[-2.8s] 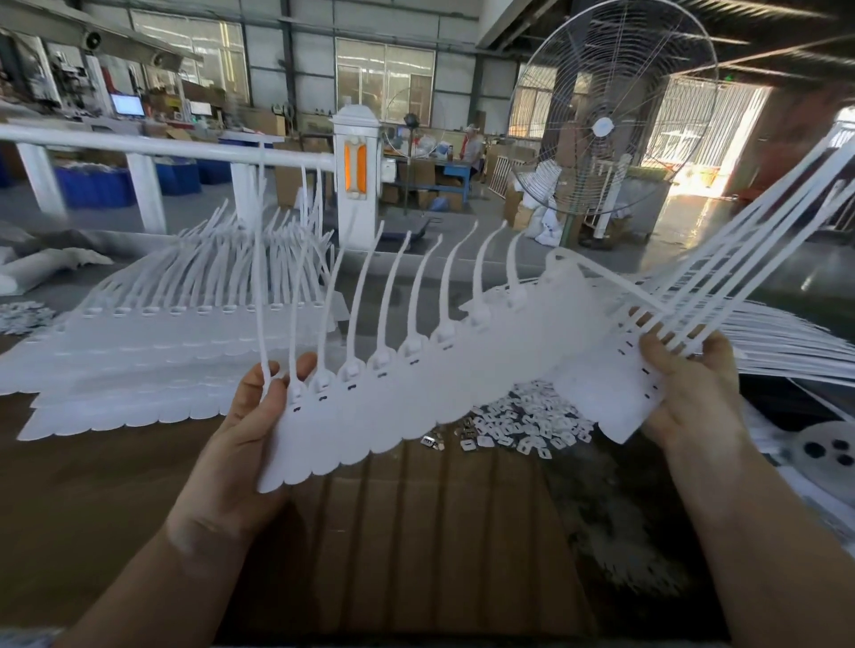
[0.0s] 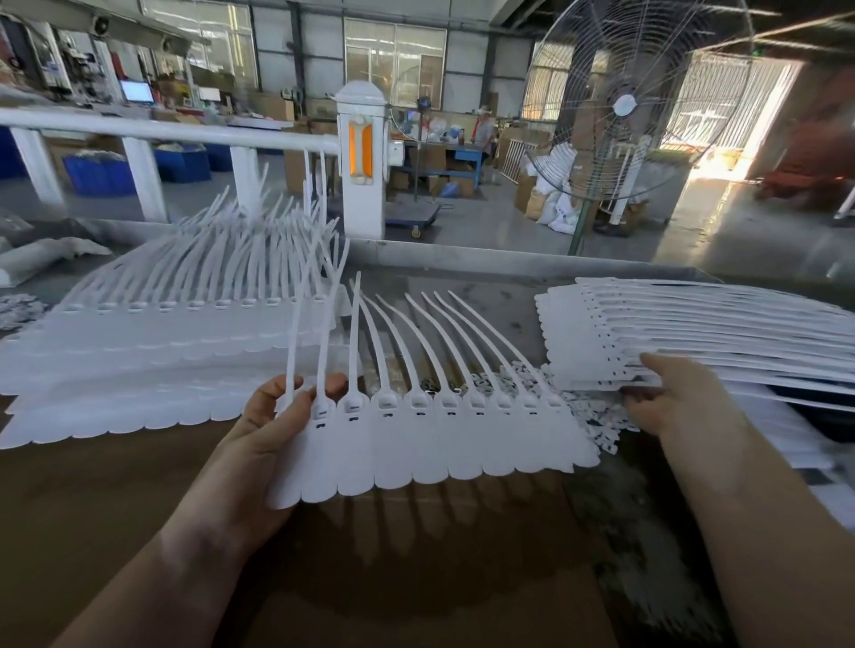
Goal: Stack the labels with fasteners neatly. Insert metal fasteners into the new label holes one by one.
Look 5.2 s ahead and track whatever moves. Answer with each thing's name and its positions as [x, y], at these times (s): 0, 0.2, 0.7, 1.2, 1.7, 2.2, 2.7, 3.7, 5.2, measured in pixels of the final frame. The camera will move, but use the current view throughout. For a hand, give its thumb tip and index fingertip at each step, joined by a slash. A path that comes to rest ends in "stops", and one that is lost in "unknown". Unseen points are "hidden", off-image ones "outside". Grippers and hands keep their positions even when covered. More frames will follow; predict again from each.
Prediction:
white plastic label strip: [421, 404] [424, 413] [453, 454] [453, 472] stops
left hand: [309, 398]/[317, 383] [310, 401]/[316, 382] [341, 417]/[346, 410] [332, 413]/[337, 415] [359, 372]/[371, 370] [358, 387]/[376, 389] [372, 406]/[379, 398] [392, 400]/[414, 401] [408, 391]/[409, 396]
right hand: [634, 357]/[634, 357] [596, 369]/[586, 372] [560, 411]/[563, 389] [572, 427]/[573, 414] [482, 388]/[472, 377] [482, 388]/[468, 381] [485, 399]/[473, 387] [479, 399]/[473, 396] [477, 401]/[472, 397]

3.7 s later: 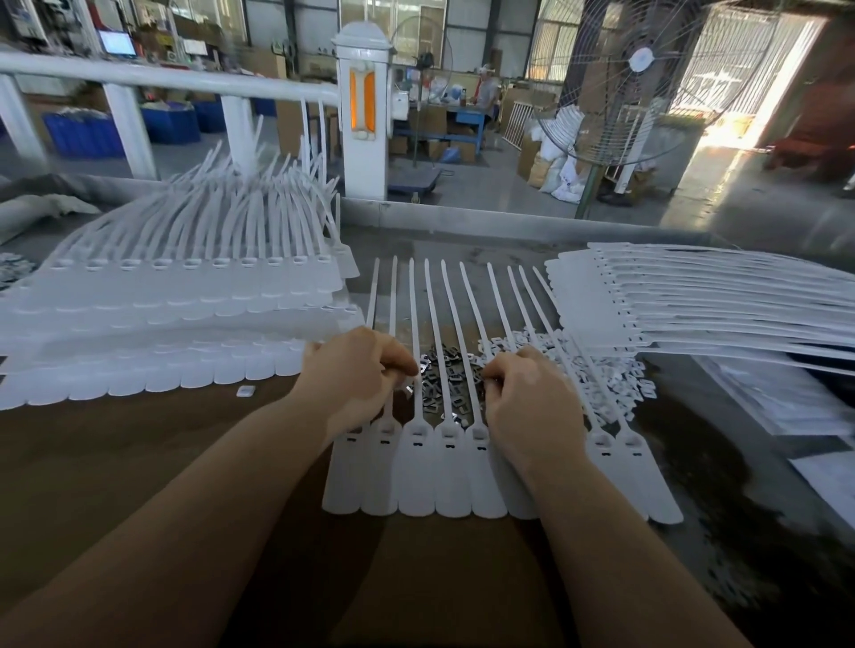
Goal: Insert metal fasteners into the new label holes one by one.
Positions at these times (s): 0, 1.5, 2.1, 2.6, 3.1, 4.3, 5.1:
small metal fastener: hidden [422, 363] [384, 367] [381, 370] [391, 374] [387, 430] [385, 433]
left hand: [404, 363]/[427, 364] [422, 354]/[423, 359] [370, 370]/[387, 360] [368, 364]/[384, 366] [380, 372]/[398, 374] [392, 421]/[399, 427] [395, 422]/[396, 420]

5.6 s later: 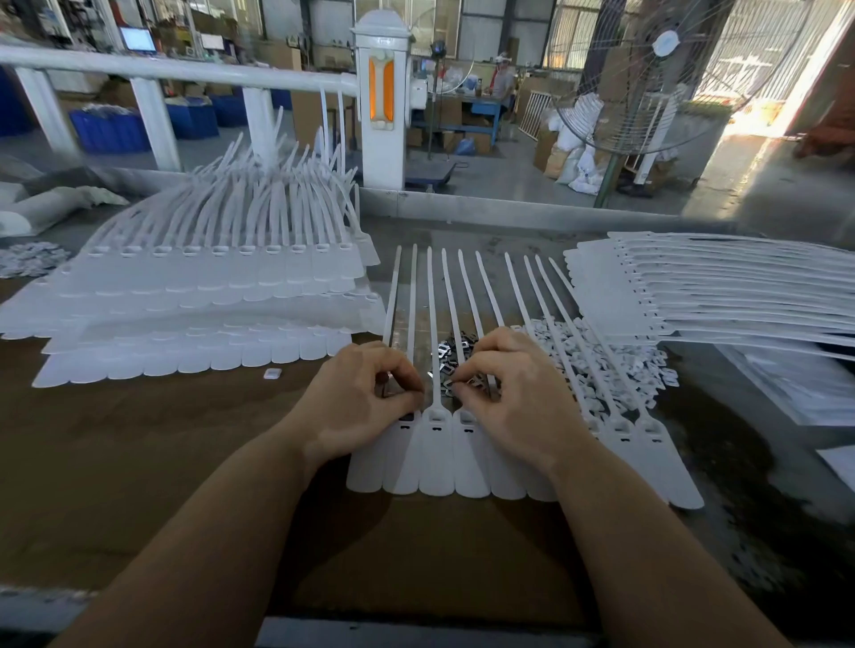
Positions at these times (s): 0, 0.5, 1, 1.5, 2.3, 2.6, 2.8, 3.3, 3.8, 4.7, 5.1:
small metal fastener: hidden hidden hidden [473, 378] [441, 394] [441, 384] [441, 392] [436, 414] stops
left hand: [430, 395]/[429, 393] [434, 393]/[430, 386] [435, 395]/[432, 390] [437, 396]/[432, 389] [434, 396]/[431, 389] [432, 394]/[433, 387] [432, 395]/[433, 388] [424, 395]/[431, 391] [426, 397]/[433, 393] [423, 394]/[448, 419] [424, 396]/[444, 406]
right hand: [454, 380]/[453, 373] [487, 363]/[477, 354] [473, 369]/[469, 361] [472, 371]/[471, 366] [443, 393]/[432, 391] [446, 390]/[431, 379] [445, 389]/[434, 384] [432, 410]/[433, 411] [443, 394]/[436, 400] [487, 344]/[478, 347] [480, 371]/[469, 358]

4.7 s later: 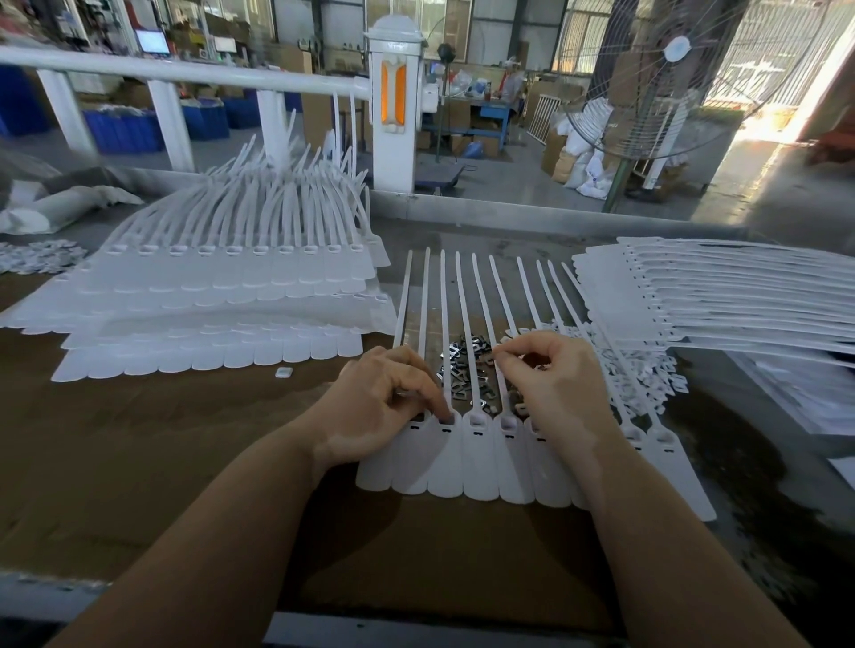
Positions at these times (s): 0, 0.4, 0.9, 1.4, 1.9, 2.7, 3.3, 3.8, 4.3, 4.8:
small metal fastener: hidden hidden hidden [492, 362] [494, 393] [476, 419] stops
left hand: [434, 394]/[459, 419] [435, 396]/[455, 406] [434, 395]/[454, 403] [434, 396]/[452, 403] [433, 394]/[451, 403] [431, 394]/[450, 401] [432, 387]/[468, 393] [434, 384]/[490, 409] [422, 388]/[473, 385] [434, 392]/[466, 396]
right hand: [497, 346]/[489, 349] [490, 373]/[479, 360] [484, 374]/[479, 369] [498, 357]/[487, 345] [495, 390]/[486, 386] [473, 408]/[469, 412] [514, 380]/[496, 370] [529, 368]/[515, 359] [543, 371]/[529, 364] [527, 380]/[523, 359]

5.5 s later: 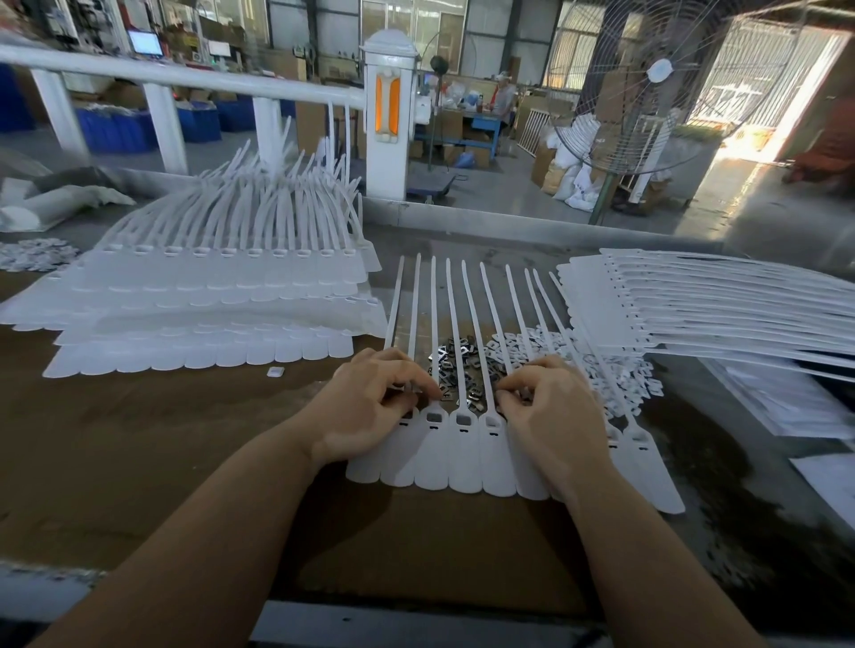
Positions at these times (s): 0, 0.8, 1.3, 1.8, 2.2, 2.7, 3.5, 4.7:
small metal fastener: [498, 389] [494, 412] [489, 418] stops
right hand: [501, 385]/[494, 382] [495, 406]/[490, 411] [487, 410]/[482, 410] [517, 403]/[489, 401] [523, 409]/[488, 413] [522, 409]/[487, 414] [484, 412]/[483, 419] [484, 413]/[481, 418]

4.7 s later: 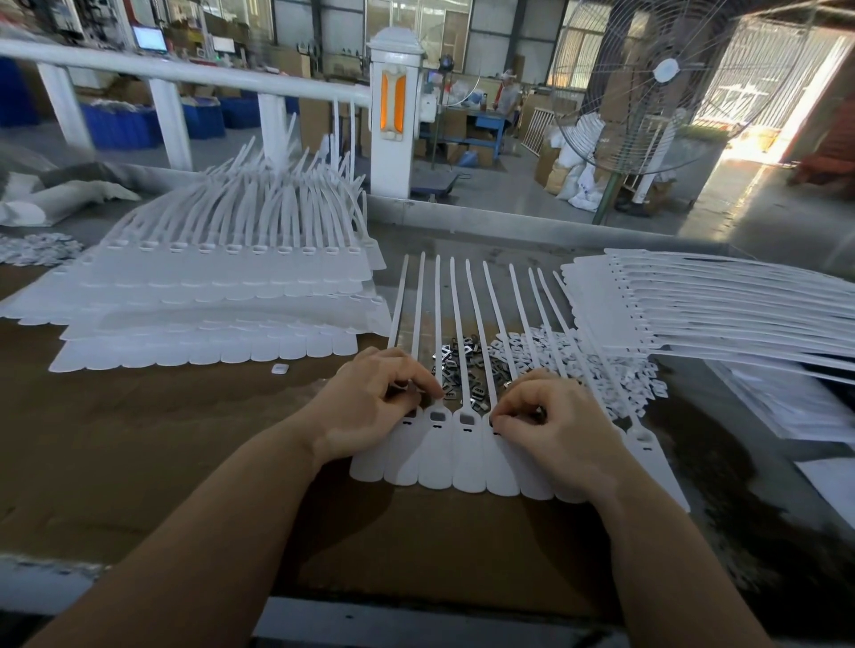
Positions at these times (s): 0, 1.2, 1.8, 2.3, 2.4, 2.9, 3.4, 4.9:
left hand: [422, 389]/[448, 393] [422, 390]/[449, 396] [422, 390]/[450, 396] [433, 384]/[455, 388] [457, 386]/[477, 388] [500, 413]/[514, 401] [502, 417]/[515, 414] [480, 384]/[488, 367]
right hand: [490, 413]/[486, 418] [525, 411]/[491, 421] [528, 413]/[494, 432] [531, 394]/[503, 397] [531, 391]/[503, 395] [533, 397]/[506, 399] [533, 396]/[504, 400] [517, 391]/[500, 386]

